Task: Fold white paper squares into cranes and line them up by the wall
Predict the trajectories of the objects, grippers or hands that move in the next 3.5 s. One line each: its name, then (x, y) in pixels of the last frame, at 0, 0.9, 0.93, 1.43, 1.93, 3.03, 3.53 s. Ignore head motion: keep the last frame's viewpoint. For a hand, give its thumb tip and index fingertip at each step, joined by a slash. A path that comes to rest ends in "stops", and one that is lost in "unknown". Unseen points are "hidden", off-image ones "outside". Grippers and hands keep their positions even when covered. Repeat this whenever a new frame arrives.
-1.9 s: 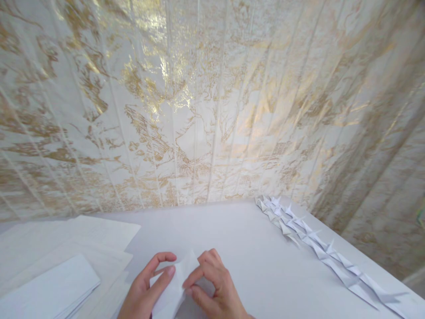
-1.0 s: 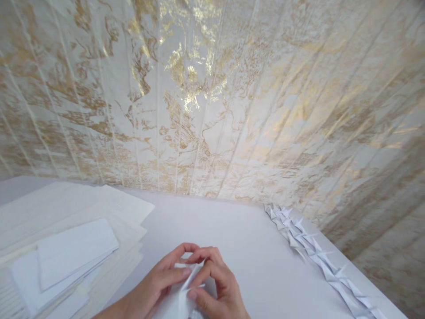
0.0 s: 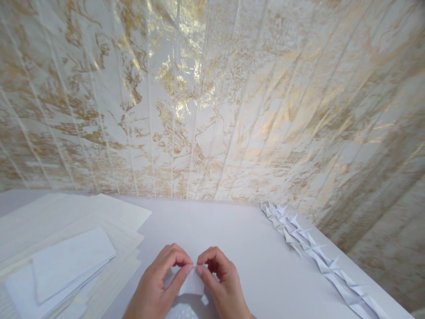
partly folded white paper: (191, 280) (190, 275) (190, 275) (189, 276) (191, 253) (195, 274) (193, 280)
right hand: (197, 266)/(198, 269) (198, 268)/(201, 272) (198, 268)/(201, 272) (196, 269)/(198, 276) (195, 278)/(196, 281) (198, 273)/(194, 275) (195, 270)/(198, 277)

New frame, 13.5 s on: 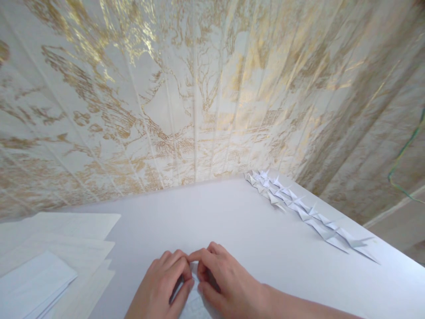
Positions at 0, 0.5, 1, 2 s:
left hand: (191, 278)/(189, 291) (193, 276)/(190, 289) (190, 277)/(186, 289) (191, 274)/(190, 283)
right hand: (209, 287)/(188, 274) (204, 283)/(189, 272) (207, 286)/(187, 272) (209, 284)/(194, 281)

